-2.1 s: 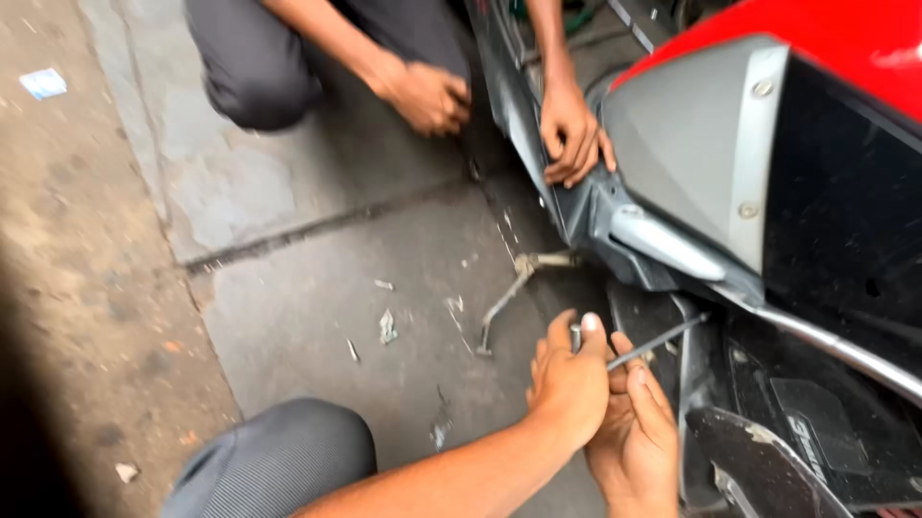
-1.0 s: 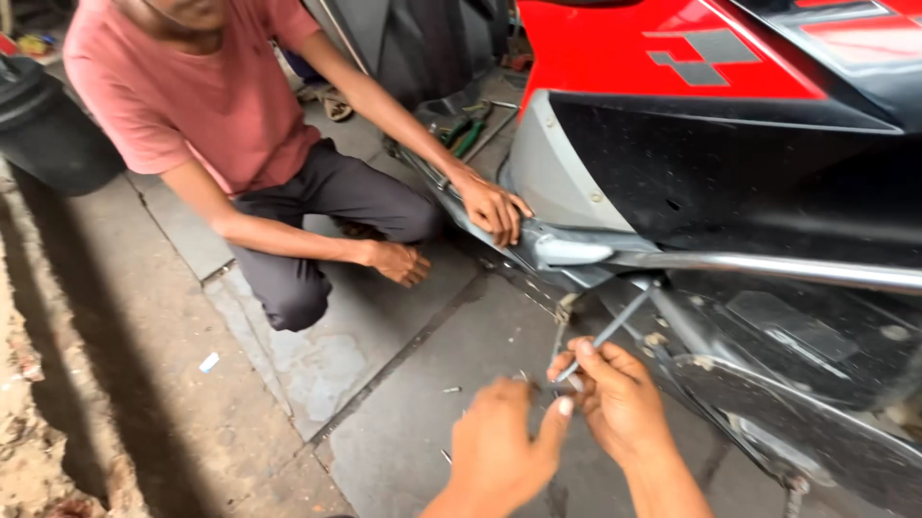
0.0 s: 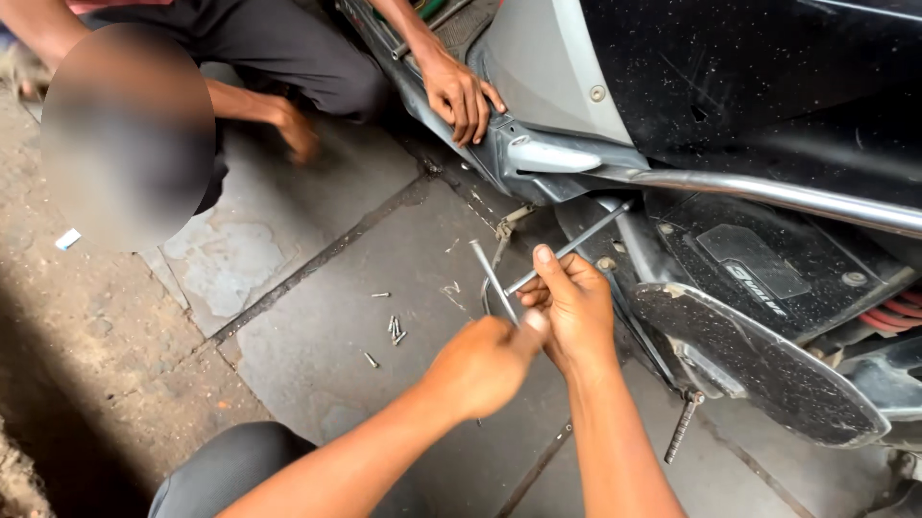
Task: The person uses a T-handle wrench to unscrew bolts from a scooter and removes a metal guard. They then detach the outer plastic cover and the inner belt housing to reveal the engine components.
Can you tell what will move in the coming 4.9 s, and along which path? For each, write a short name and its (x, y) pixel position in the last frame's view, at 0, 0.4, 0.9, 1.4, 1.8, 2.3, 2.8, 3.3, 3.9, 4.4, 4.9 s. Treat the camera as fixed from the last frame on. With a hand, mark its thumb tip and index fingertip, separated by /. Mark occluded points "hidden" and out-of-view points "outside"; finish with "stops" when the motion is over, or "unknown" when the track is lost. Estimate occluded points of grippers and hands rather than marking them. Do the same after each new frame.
metal T-handle wrench: (555, 256) (566, 253) (565, 273) (593, 261) (592, 307) (569, 285) (595, 282) (608, 286) (584, 285) (594, 281) (571, 270)
left hand: (539, 319)/(512, 365) (532, 313)/(528, 279) (499, 302)/(486, 315) (561, 315)/(511, 299) (484, 337)/(476, 342) (493, 324)/(536, 358) (551, 315)/(498, 297) (572, 334)/(543, 284) (515, 303)/(551, 348) (585, 328)/(533, 314) (540, 329)/(488, 300)
right hand: (542, 250)/(542, 270) (547, 246)/(545, 264) (554, 274)/(543, 265) (583, 256)/(563, 262) (595, 299)/(571, 296) (584, 296)/(562, 284) (580, 284)/(574, 290) (580, 278)/(567, 294) (593, 264)/(579, 279) (570, 280)/(558, 271) (555, 274)/(547, 270)

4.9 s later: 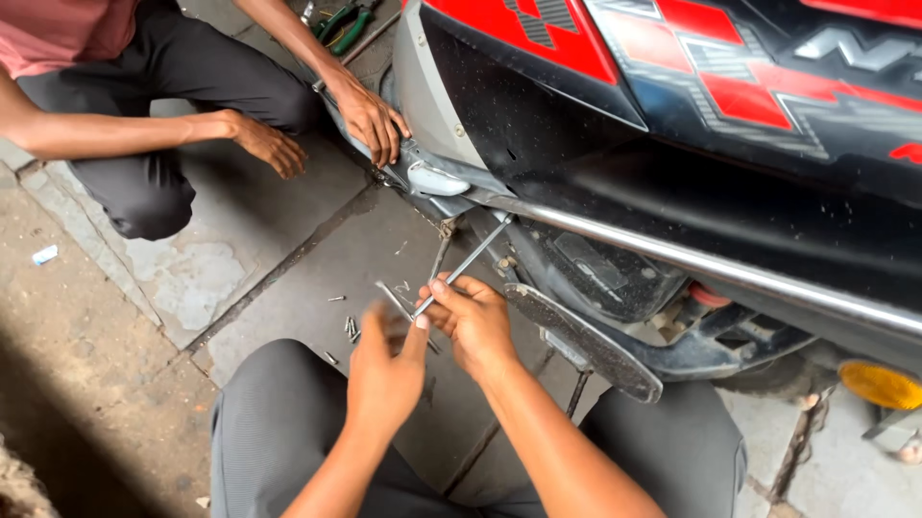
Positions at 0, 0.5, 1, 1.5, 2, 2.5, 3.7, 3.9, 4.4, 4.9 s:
metal T-handle wrench: (451, 278) (458, 262) (459, 260) (468, 264) (479, 273) (476, 274) (456, 309) (438, 352) (414, 387) (414, 387)
left hand: (424, 325)/(392, 306) (397, 289)/(431, 326) (405, 293)/(425, 324) (402, 263)/(402, 270) (526, 237)/(512, 188) (518, 233)/(516, 233) (521, 220)/(516, 202) (514, 212)/(511, 210) (509, 206)/(506, 206) (501, 207)/(497, 202)
right hand: (438, 282)/(435, 279) (444, 258)/(440, 272) (440, 261)/(439, 274) (443, 264)/(446, 270) (443, 274)/(443, 268) (448, 286)/(446, 282) (429, 328)/(433, 324) (427, 388)/(436, 382) (532, 312)/(503, 304) (622, 296)/(585, 274)

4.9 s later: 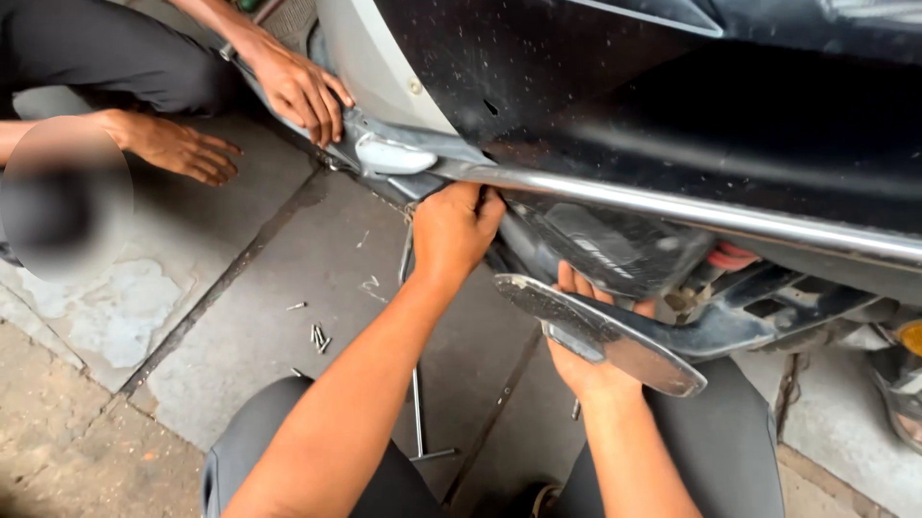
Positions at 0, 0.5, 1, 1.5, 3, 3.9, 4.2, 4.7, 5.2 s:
metal T-handle wrench: (418, 406) (418, 406) (418, 406) (418, 406) (458, 404) (567, 375) (543, 371) (526, 356) (535, 352)
left hand: (494, 189)/(487, 183) (354, 322)/(347, 328) (506, 316)/(534, 275) (553, 314)/(564, 271) (550, 291)/(562, 255) (548, 291)/(555, 259) (553, 301)/(556, 267) (551, 297)/(558, 252) (563, 300)/(562, 259)
right hand: (653, 279)/(606, 258) (682, 305)/(588, 266) (694, 313)/(598, 265) (693, 308)/(616, 278) (455, 416)/(457, 422) (547, 383)/(532, 370) (538, 367)/(521, 358) (522, 360)/(512, 350) (534, 346)/(519, 343)

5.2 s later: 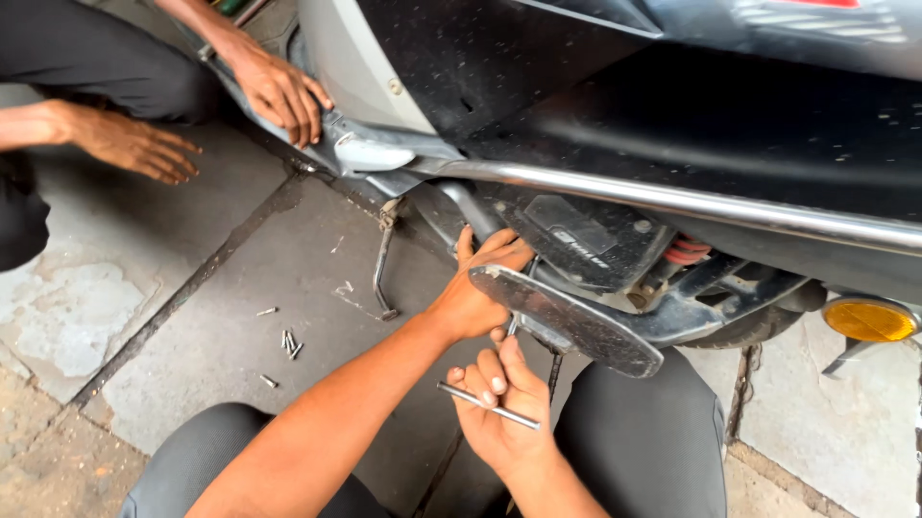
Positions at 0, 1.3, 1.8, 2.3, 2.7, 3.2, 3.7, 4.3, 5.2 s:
metal T-handle wrench: (511, 334) (529, 313) (502, 335) (492, 364) (485, 364) (511, 369) (498, 358) (516, 341) (406, 294)
left hand: (538, 295)/(536, 256) (446, 397)/(476, 296) (485, 326)/(484, 316) (409, 344)/(393, 342) (419, 365)/(458, 374) (466, 421)/(416, 354) (427, 364)/(431, 369) (459, 345)/(452, 373) (482, 300)/(495, 300)
right hand: (513, 339)/(498, 336) (500, 295)/(482, 305) (452, 378)/(448, 356) (459, 343)/(451, 362) (464, 343)/(445, 345) (463, 344)/(460, 353) (482, 335)/(470, 341) (464, 365)/(468, 372) (406, 366)/(449, 343)

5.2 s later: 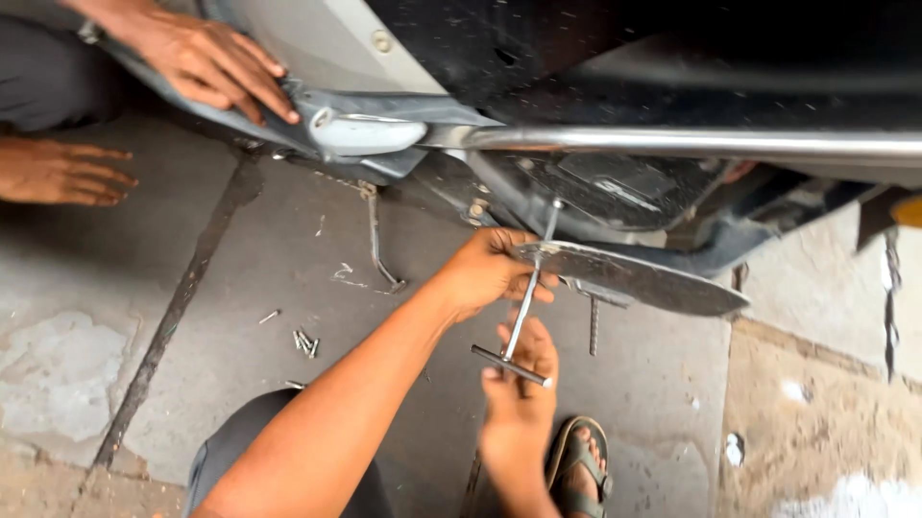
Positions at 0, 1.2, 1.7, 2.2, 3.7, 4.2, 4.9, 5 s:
metal T-handle wrench: (526, 299) (537, 310) (537, 306) (541, 309) (544, 312) stops
left hand: (542, 264)/(553, 260) (546, 275)/(551, 261) (542, 266)/(546, 264) (535, 257)/(543, 255) (524, 216)/(508, 250) (543, 171)/(545, 187) stops
right hand: (492, 361)/(527, 322) (518, 333)/(509, 332) (522, 341)/(504, 337) (535, 322)/(524, 321) (529, 323)/(522, 325) (523, 325)/(515, 325) (534, 329)/(514, 316) (530, 337)/(509, 324)

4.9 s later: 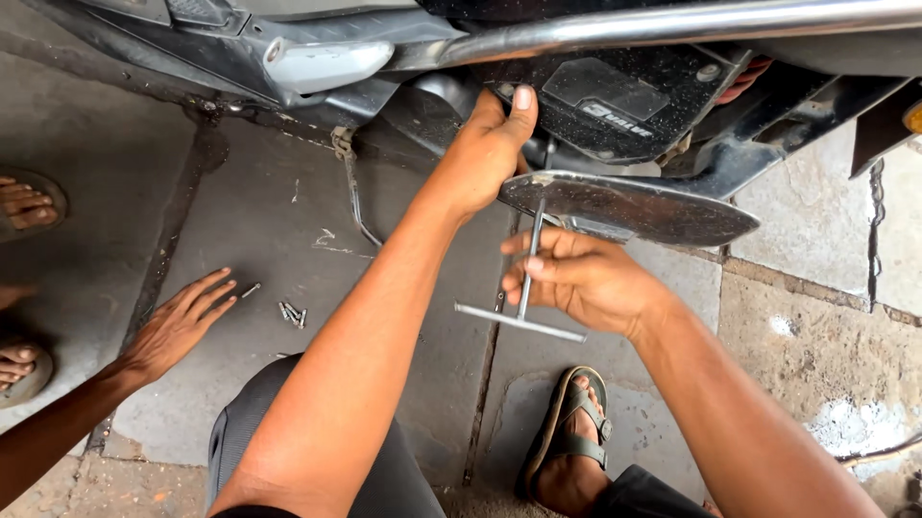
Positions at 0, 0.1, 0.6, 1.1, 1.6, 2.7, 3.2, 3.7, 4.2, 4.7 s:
metal T-handle wrench: (534, 245) (533, 248) (531, 241) (535, 247) (527, 244) (514, 244) (523, 243) (521, 248) (535, 247) (525, 244)
right hand: (529, 260)/(506, 250) (525, 268)/(502, 259) (519, 261)/(504, 253) (527, 266)/(504, 248) (513, 263)/(500, 247) (509, 254)/(487, 241) (512, 267)/(504, 257) (504, 269)/(503, 269) (514, 269)/(513, 265) (515, 257)/(505, 251)

